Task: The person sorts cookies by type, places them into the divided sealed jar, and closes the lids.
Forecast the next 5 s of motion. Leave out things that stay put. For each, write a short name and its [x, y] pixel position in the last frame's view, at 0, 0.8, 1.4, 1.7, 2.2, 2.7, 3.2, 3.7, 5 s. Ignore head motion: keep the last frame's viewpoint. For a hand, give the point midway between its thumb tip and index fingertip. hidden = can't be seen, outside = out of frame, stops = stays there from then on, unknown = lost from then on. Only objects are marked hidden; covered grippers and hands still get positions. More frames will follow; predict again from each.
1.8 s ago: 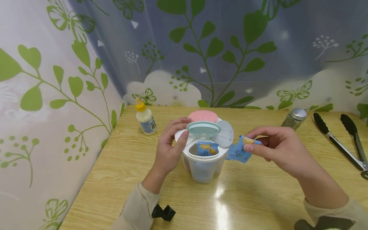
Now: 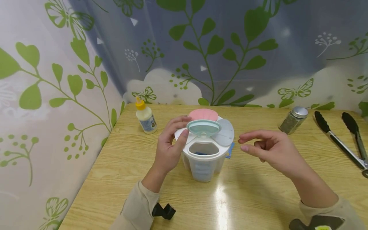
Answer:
blue cookie packet: [230, 150] [230, 150] [230, 151] [230, 150] [233, 148] [244, 141] [243, 140] [219, 135] hidden
mint green jar flip lid: [204, 127] [204, 127] [204, 127] [204, 127] [204, 127] [204, 127] [204, 127] [204, 127] [203, 145]
right hand: [239, 142] [234, 145] [227, 146] [226, 145] [229, 142] [241, 138] [241, 135] [221, 133] [213, 132]

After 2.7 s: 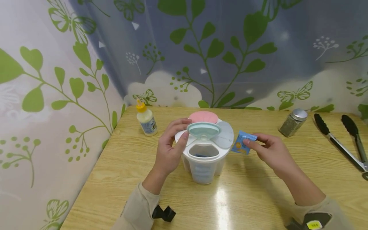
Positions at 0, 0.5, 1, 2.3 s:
blue cookie packet: [244, 143] [242, 143] [219, 138] hidden
mint green jar flip lid: [204, 130] [204, 130] [204, 130] [203, 148]
right hand: [241, 140] [241, 137] [220, 135] [213, 134]

